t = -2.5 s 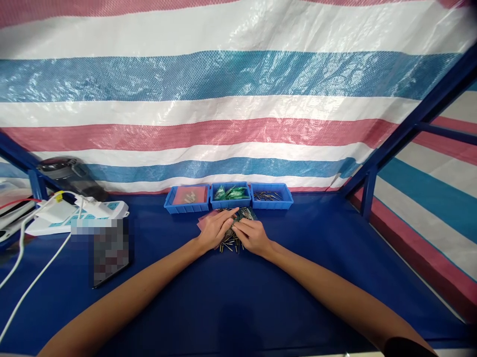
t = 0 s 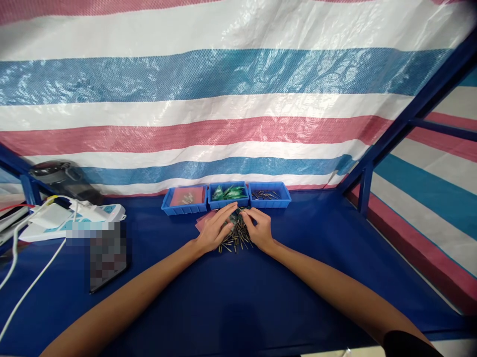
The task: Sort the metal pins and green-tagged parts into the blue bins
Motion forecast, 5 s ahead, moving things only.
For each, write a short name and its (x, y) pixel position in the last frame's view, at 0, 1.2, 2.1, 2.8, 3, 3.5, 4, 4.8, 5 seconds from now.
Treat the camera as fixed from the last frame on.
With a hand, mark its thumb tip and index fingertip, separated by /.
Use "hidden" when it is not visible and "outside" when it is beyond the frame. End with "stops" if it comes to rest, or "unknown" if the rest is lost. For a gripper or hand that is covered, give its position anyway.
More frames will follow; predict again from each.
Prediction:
left hand: (231, 224)/(237, 206) (229, 223)/(236, 208) (228, 219)/(230, 203) (227, 219)/(230, 204) (227, 219)/(230, 204) (227, 219)/(230, 204) (227, 219)/(229, 204) (225, 217)/(223, 204) (225, 217)/(222, 203)

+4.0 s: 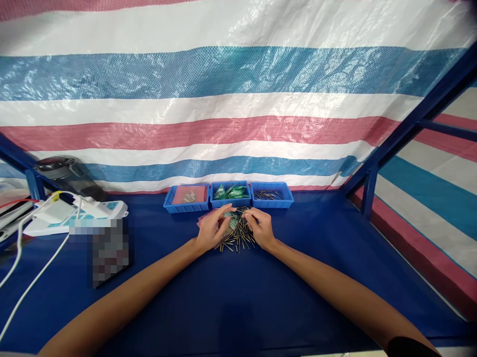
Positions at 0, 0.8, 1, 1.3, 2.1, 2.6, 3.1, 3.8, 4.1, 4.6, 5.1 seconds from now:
dark metal pin: hidden (235, 214) (235, 214) (235, 215) (235, 215) (234, 216) (236, 212) (234, 213) (236, 215) (253, 196) hidden
left hand: (229, 219)/(232, 204) (227, 217)/(225, 204) (227, 216)/(225, 203) (228, 217)/(225, 203) (226, 218)/(223, 208) (226, 217)/(222, 209) (228, 216)/(226, 215) (225, 213)/(230, 212) stops
right hand: (247, 214)/(242, 219) (242, 217)/(237, 223) (241, 217)/(236, 223) (241, 216)/(236, 222) (241, 216)/(236, 222) (239, 217)/(235, 221) (241, 215)/(237, 217) (238, 219)/(234, 223) (239, 220)/(233, 214) (258, 197)/(253, 203) (244, 218)/(242, 216)

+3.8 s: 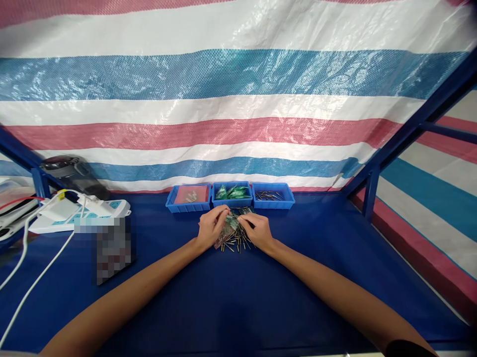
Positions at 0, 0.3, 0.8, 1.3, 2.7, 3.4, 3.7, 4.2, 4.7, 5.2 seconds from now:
dark metal pin: (236, 213) (238, 215) (255, 196) hidden hidden hidden hidden hidden hidden hidden
dark metal pin: hidden hidden hidden (246, 215) (240, 212) stops
left hand: (226, 213)/(231, 211) (232, 217)/(233, 211) (226, 214)/(230, 211) (226, 212)/(231, 210) (236, 217)/(238, 213) (232, 218)/(237, 215) (227, 213)/(232, 212) (233, 219)/(234, 211) (230, 216)/(230, 209) (230, 216)/(229, 209)
right hand: (240, 219)/(235, 223) (240, 220)/(234, 214) (259, 197)/(254, 203) (245, 218)/(244, 216) (245, 209)/(246, 209) (242, 215)/(242, 224) (241, 216)/(240, 220) (239, 221)/(235, 217) (245, 216)/(242, 221) (243, 217)/(240, 221)

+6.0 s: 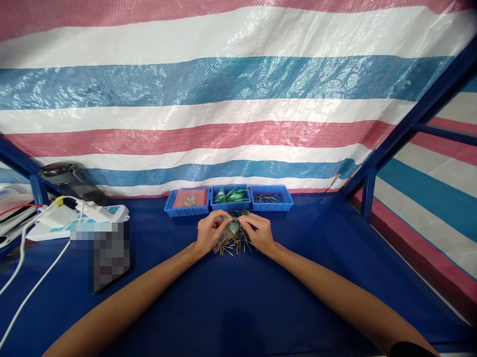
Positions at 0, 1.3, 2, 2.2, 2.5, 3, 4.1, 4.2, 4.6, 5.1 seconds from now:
left hand: (231, 221)/(228, 215) (227, 218)/(230, 220) (225, 218)/(223, 213) (224, 218)/(223, 213) (221, 217)/(221, 213) (231, 221)/(236, 218) stops

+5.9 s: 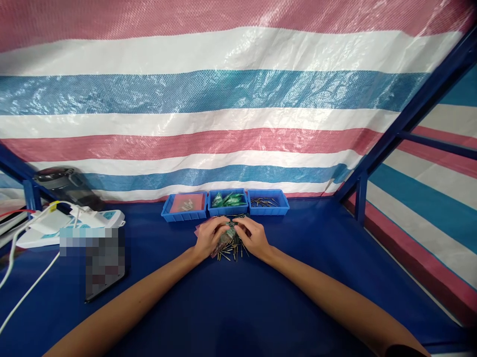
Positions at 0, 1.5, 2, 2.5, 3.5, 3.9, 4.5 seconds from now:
left hand: (228, 226)/(230, 221) (229, 226)/(229, 224) (227, 224)/(231, 221) (224, 223)/(226, 215) (222, 221)/(226, 218) (220, 218)/(223, 217) (218, 217)/(221, 212)
right hand: (236, 227)/(231, 221) (238, 224)/(237, 231) (238, 226)/(233, 219) (234, 228)/(230, 227) (251, 225)/(253, 226) (237, 227)/(237, 221) (231, 224)/(231, 228)

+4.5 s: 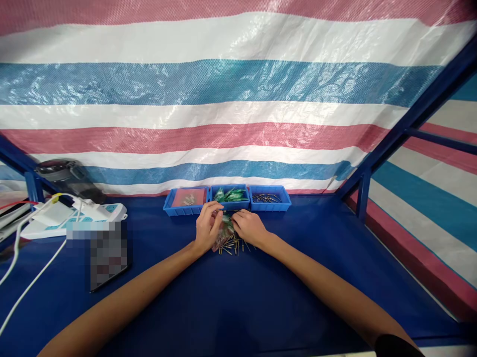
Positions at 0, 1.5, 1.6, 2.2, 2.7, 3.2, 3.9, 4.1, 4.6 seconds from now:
small clear bag with green part: (230, 224) (237, 213) (237, 214) stops
left hand: (220, 213)/(223, 208) (232, 218)/(234, 218) (234, 219)/(235, 214) (234, 222)/(232, 224) (232, 221)/(232, 221) (232, 220)/(229, 229) (232, 221)/(228, 232) (233, 221)/(232, 220) (232, 221)/(231, 225)
right hand: (232, 220)/(233, 224) (241, 216)/(245, 224) (241, 218)/(246, 226) (241, 222)/(239, 230) (239, 224)/(236, 219) (241, 219)/(240, 225) (240, 220)/(237, 218) (241, 218)/(239, 220) (240, 219)/(245, 226)

